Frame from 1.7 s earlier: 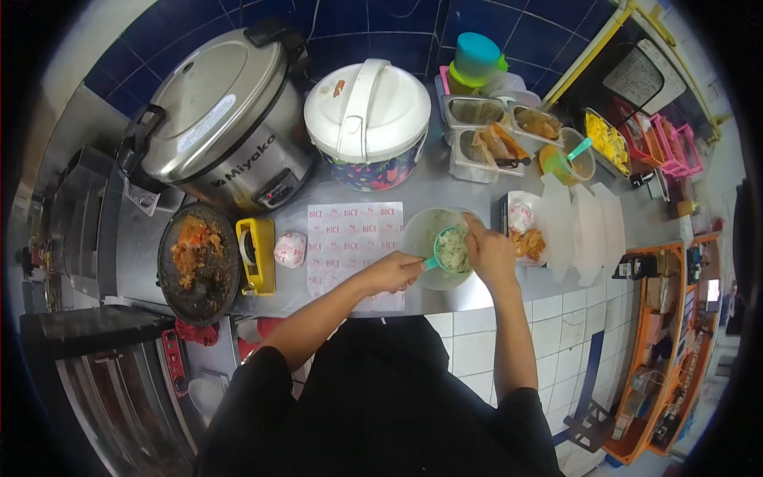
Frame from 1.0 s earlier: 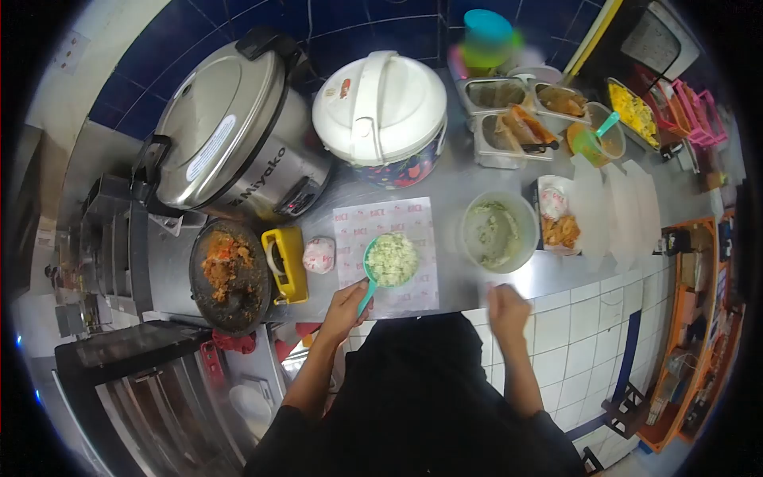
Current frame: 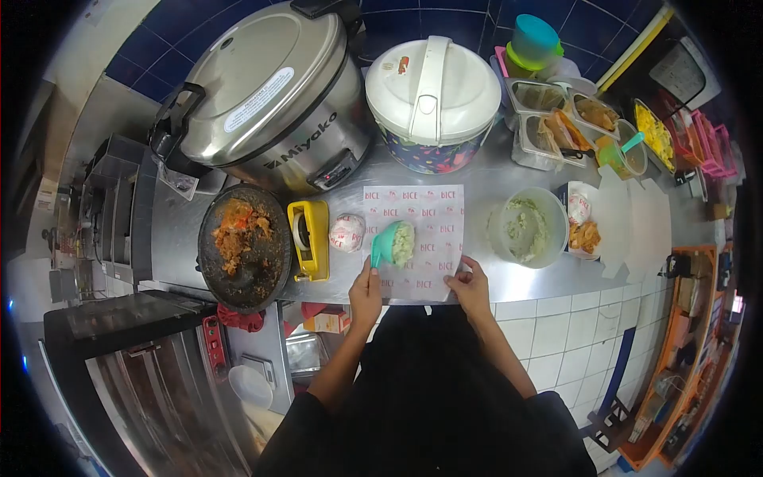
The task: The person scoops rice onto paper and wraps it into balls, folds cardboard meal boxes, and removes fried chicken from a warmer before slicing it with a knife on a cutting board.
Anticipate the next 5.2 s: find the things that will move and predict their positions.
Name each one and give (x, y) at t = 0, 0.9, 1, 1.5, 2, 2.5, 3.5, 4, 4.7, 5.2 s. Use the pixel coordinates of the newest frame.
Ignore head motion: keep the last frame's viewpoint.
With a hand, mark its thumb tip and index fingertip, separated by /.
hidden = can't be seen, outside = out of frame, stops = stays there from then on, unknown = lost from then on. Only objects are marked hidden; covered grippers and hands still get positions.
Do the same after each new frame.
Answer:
teal plastic rice scoop: (387, 243) (416, 245) (417, 247) (412, 251) (533, 219) stops
portion of green-flecked rice: (403, 243) hidden hidden hidden (419, 250) (419, 250) (419, 250) hidden hidden hidden
white RICE-printed wrapping paper: (415, 243) (415, 246) (415, 246) (415, 246) (415, 246) (413, 249) (420, 247) (416, 258) (417, 263) (422, 260)
left hand: (376, 272)/(371, 257) (404, 289)/(410, 264) (403, 291)/(409, 265) (399, 296)/(403, 270) (502, 287)/(504, 257) (388, 264)/(384, 262) (414, 231)/(410, 221) (421, 278)/(423, 261) (400, 284)/(401, 269) (399, 275)/(400, 264)
right hand: (447, 278)/(458, 260) (456, 295)/(455, 265) (455, 306)/(444, 275) (447, 301)/(438, 289) (451, 298)/(452, 280) (456, 244)/(460, 247) (417, 297)/(415, 274) (439, 271)/(438, 256) (460, 271)/(451, 259) (455, 264)/(450, 255)

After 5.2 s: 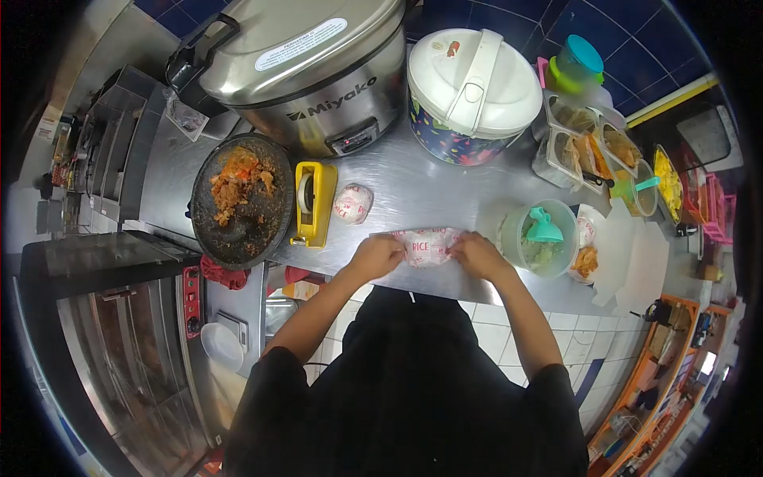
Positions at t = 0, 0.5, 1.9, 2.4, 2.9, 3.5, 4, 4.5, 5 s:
teal plastic rice scoop: (544, 228) (544, 228) (544, 228) (544, 228) (544, 228) (327, 219) (157, 203) hidden hidden
round translucent rice tub: (540, 237) (540, 237) (540, 237) (540, 237) (545, 237) (338, 231) (151, 209) stops
white RICE-printed wrapping paper: (426, 247) (426, 251) (395, 219) (382, 215) stops
red cloth: (224, 274) (224, 274) (224, 274) (224, 274) (224, 274) (224, 274) (224, 274) (217, 261) (302, 328)
left hand: (398, 258)/(401, 247) (404, 261)/(406, 247) (399, 212)/(381, 211) (406, 235)/(405, 216) (443, 235)/(438, 212) (251, 361)/(258, 351) (266, 427)/(271, 421) (233, 421)/(238, 416) (232, 402)/(238, 398)
right hand: (457, 258)/(453, 248) (450, 260)/(447, 241) (442, 197)/(447, 194) (466, 180)/(469, 178) (563, 270)/(574, 258) (390, 236)/(373, 212) (158, 207)/(161, 202) (211, 285)/(205, 269) (268, 338)/(268, 328)

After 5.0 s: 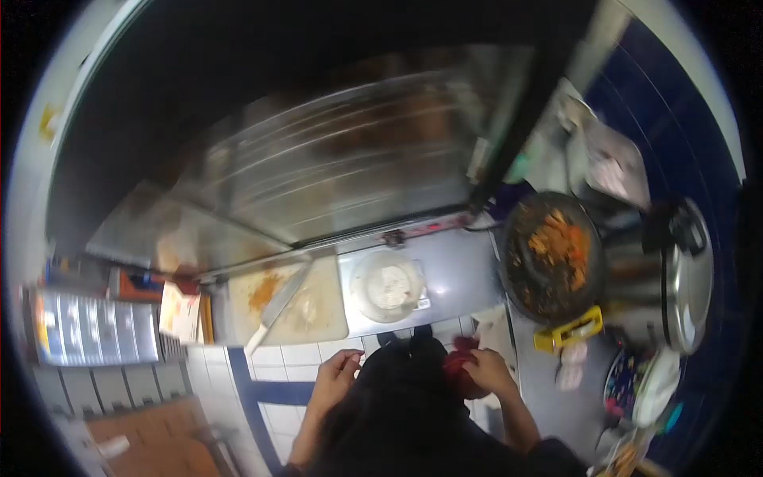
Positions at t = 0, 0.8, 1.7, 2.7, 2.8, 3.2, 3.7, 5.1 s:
red cloth: (464, 367) (473, 253) stops
stack of blue cardboard meal boxes: hidden hidden (525, 394) (525, 394) (525, 394) (540, 383) (531, 397) (469, 461)
left hand: (357, 356)/(361, 355) (187, 354)/(167, 327) (111, 341)/(108, 330) (404, 457)/(411, 446) (416, 433)/(422, 425) (427, 403)/(427, 401) (440, 404)/(441, 403) (513, 407)/(523, 397)
right hand: (465, 361)/(467, 350) (193, 320)/(174, 317) (168, 386)/(163, 355) (457, 450)/(469, 447) (467, 434)/(483, 433) (551, 387)/(564, 379) (546, 399)/(552, 387) outside/(476, 467)

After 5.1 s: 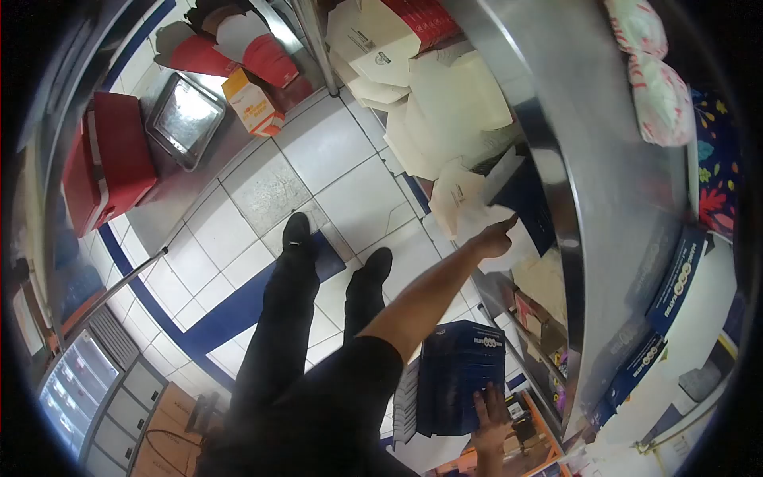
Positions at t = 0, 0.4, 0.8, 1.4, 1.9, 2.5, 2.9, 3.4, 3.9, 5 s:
stack of blue cardboard meal boxes: (455, 379) (377, 459) hidden hidden hidden hidden hidden hidden hidden hidden
blue meal box with white interior: (684, 284) (684, 284) (684, 284) (684, 284) (684, 284) (684, 284) (684, 284) (684, 284) (684, 284) (681, 423)
left hand: (503, 240)/(513, 217) (346, 462)/(349, 393) (124, 462)/(126, 445) unknown
right hand: (477, 411)/(475, 391) (410, 474)/(379, 475) unknown

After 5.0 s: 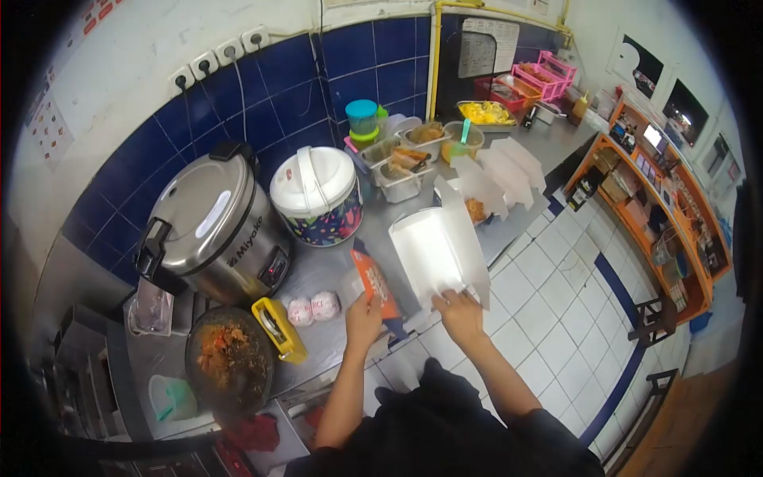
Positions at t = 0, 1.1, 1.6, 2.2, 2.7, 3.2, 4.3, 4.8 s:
white RICE-printed wrapping paper: (324, 306) (324, 306) (326, 300) (395, 283) (441, 273) (413, 246) hidden hidden
paper-wrapped rice ball: (300, 311) (314, 294) (368, 283) stops
left hand: (377, 295)/(377, 294) (333, 290)/(305, 274) (357, 279)/(335, 268) (282, 258)/(279, 245) (312, 320)/(301, 317) (371, 381)/(364, 377) outside outside
right hand: (443, 308)/(438, 300) (444, 258)/(444, 245) (444, 264)/(440, 255) (440, 235)/(414, 232) (445, 241)/(429, 237) (410, 240)/(404, 241) outside outside

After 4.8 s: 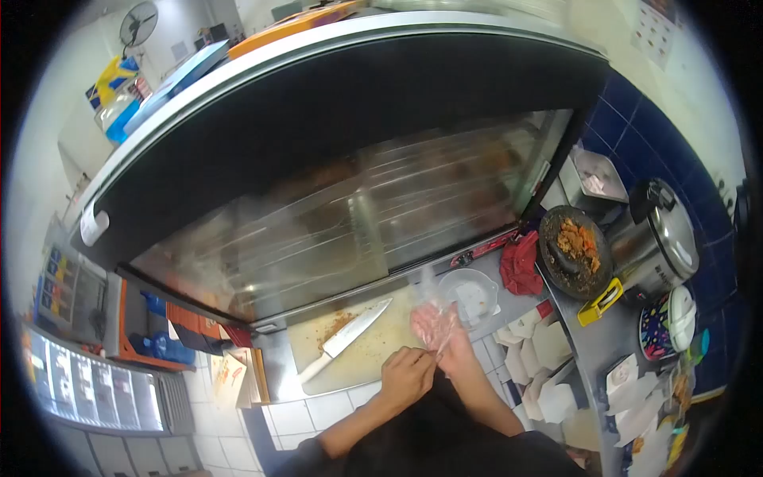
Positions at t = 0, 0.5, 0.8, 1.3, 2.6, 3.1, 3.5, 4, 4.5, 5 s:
white-handled chef's knife: (345, 337) (345, 337) (352, 335) (337, 339) (351, 358) (351, 359) (361, 359) (353, 367) (344, 363) (379, 337)
sliding glass warmer door: (453, 197) (453, 197) (445, 188) (380, 213) (326, 227) stops
piece of fried chicken: hidden hidden hidden hidden hidden hidden hidden hidden (455, 217) (387, 340)
left hand: (435, 360)/(432, 358) (489, 358)/(490, 356) (380, 334)/(377, 326) (333, 362)/(321, 351) (336, 387)/(333, 390) (344, 387)/(342, 391) (356, 387)/(348, 395) (339, 393)/(332, 399) (324, 391)/(319, 395) (354, 384)/(356, 356)
right hand: (454, 303)/(423, 304) (502, 276)/(470, 270) (533, 187)/(543, 179) (498, 187)/(498, 167) (464, 80)/(474, 68) (439, 60)/(449, 49) (426, 48)/(435, 41) (474, 44)/(474, 46) (467, 221)/(468, 210) (398, 344)/(406, 333)

